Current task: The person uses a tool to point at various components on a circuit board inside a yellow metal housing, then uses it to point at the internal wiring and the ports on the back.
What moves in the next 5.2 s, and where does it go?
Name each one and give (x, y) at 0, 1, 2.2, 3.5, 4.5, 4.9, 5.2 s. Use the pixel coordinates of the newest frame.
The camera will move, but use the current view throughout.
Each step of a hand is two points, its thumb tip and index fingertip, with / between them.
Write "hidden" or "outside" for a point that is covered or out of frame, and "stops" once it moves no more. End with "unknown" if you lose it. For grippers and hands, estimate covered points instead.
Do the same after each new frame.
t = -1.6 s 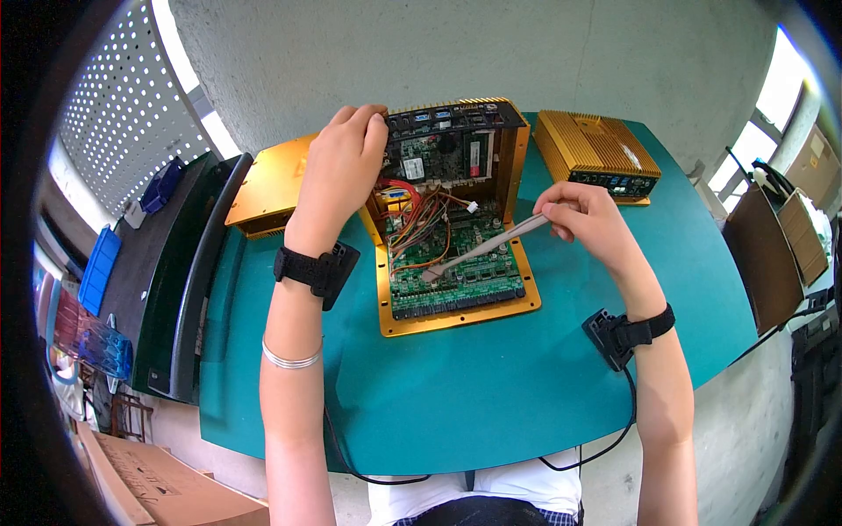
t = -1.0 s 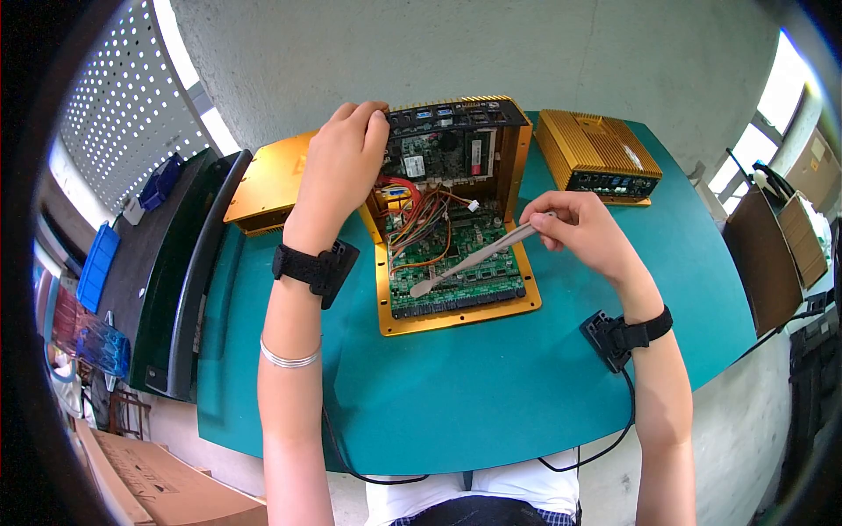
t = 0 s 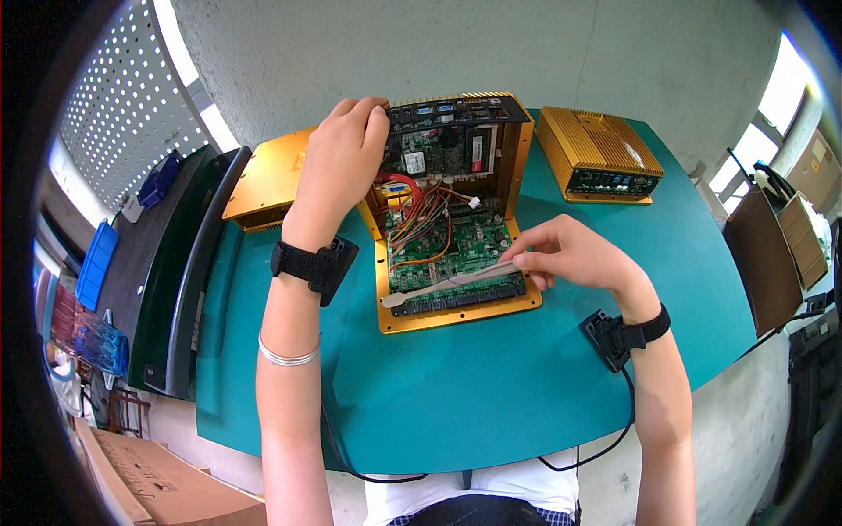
right hand: (517, 260)/(504, 264) (517, 276)/(507, 279) (516, 270)/(515, 280) (514, 270)/(517, 277) (515, 283)/(517, 279) stops

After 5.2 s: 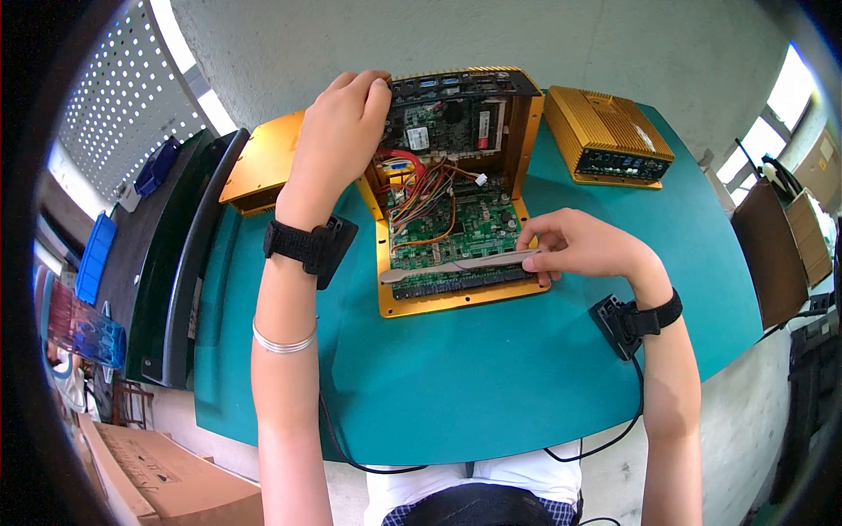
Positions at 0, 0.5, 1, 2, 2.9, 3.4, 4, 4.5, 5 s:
gray toothbrush: (460, 264) (461, 262) (473, 235) (556, 173) (504, 229) (467, 264) stops
right hand: (521, 265)/(523, 259) (522, 260)/(525, 259) (531, 218)/(527, 221) (624, 144)/(603, 148) (560, 175)/(549, 189) (529, 239)/(540, 260) (527, 258)/(545, 277) (523, 233)/(538, 272) (522, 242)/(540, 275)

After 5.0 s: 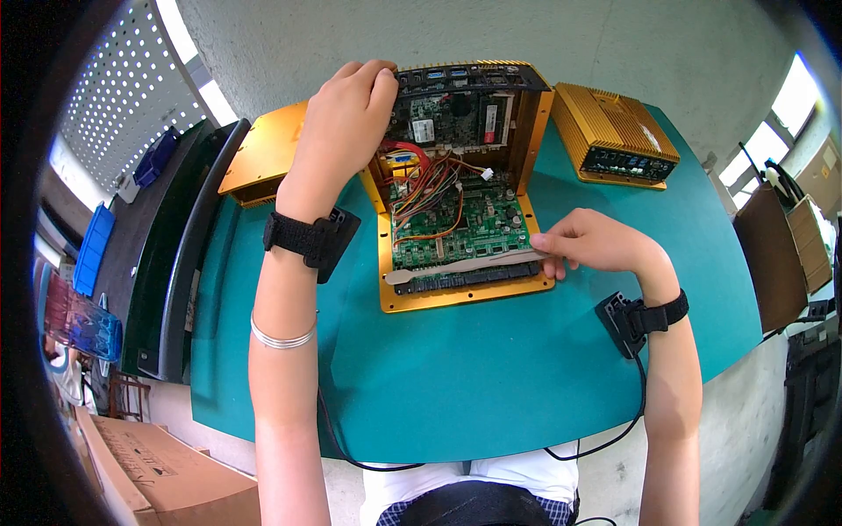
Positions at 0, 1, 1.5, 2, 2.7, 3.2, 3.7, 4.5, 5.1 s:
gray toothbrush: (467, 264) (467, 266) (467, 266) (490, 237) (498, 214) (471, 248) (500, 215) (475, 248) (514, 220)
right hand: (527, 238)/(544, 272) (526, 243)/(546, 275) (527, 244)/(548, 274) (542, 213)/(561, 233) (556, 172)/(561, 195) (533, 225)/(553, 245) (560, 167)/(559, 183) (537, 212)/(543, 221) (565, 169)/(564, 172)

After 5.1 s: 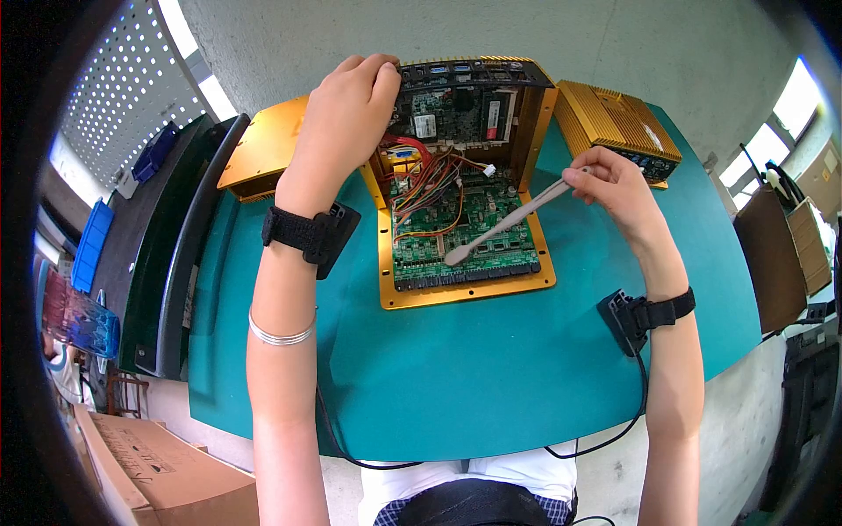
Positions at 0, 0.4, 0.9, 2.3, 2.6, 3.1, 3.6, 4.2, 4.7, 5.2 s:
gray toothbrush: (516, 217) (520, 198) (527, 204) (578, 195) (577, 183) (531, 220) (568, 198) (575, 187) (574, 192) (545, 193)
right hand: (568, 167)/(566, 169) (579, 160)/(567, 165) (569, 179)/(568, 173) (616, 148)/(602, 132) (630, 143)/(614, 131) (578, 165)/(560, 165) (609, 152)/(596, 132) (617, 143)/(608, 131) (626, 140)/(612, 136) (584, 157)/(579, 154)

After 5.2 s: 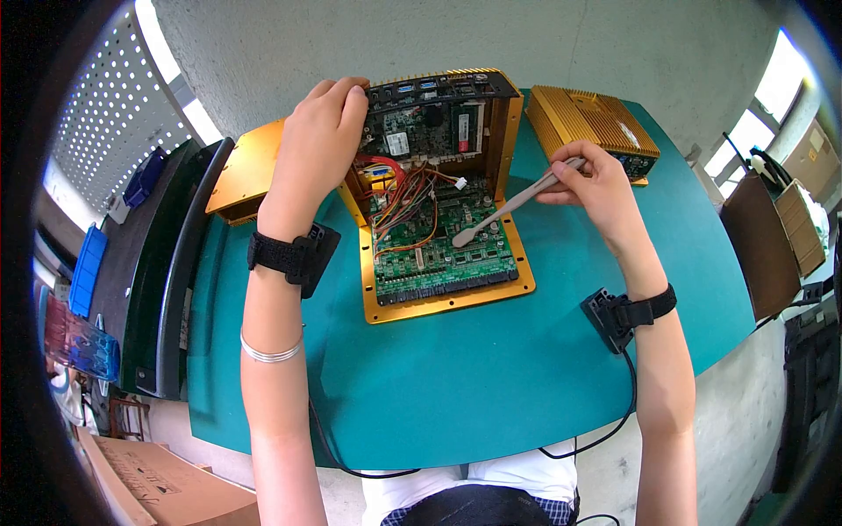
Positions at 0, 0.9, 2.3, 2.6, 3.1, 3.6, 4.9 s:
gray toothbrush: (520, 200) (564, 181) (540, 168) (537, 174) (549, 172) (554, 174) (554, 177)
right hand: (556, 161)/(552, 159) (600, 147)/(591, 133) (577, 146)/(567, 142) (575, 158)/(561, 153) (592, 151)/(572, 144) (600, 147)/(579, 146) (600, 146)/(580, 152)

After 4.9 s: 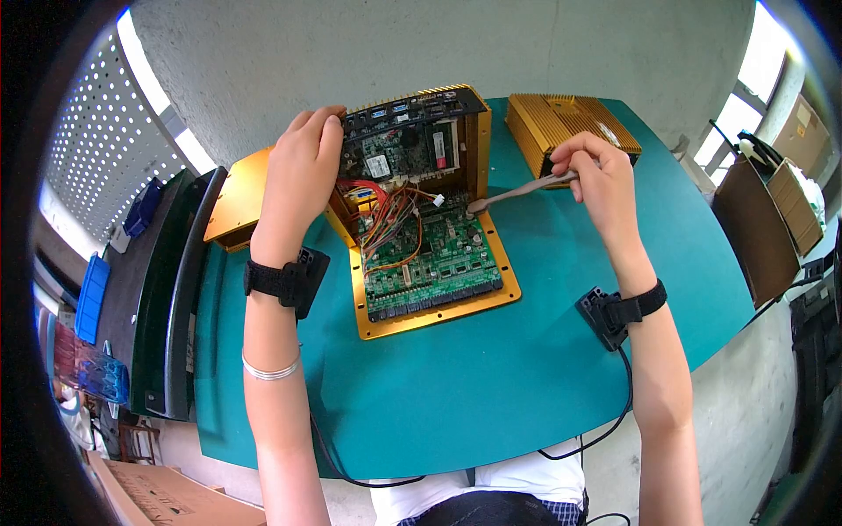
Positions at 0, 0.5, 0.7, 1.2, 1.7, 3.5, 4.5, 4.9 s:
gray toothbrush: (530, 187) (530, 187) (526, 194) (520, 192) (540, 196) (529, 202) (471, 237) (489, 242)
right hand: (574, 151)/(554, 159) (572, 152)/(554, 161) (568, 155)/(550, 160) (563, 159)/(542, 159) (587, 154)/(566, 152) (577, 161)/(556, 160) (517, 193)/(494, 206) (532, 184)/(507, 196)

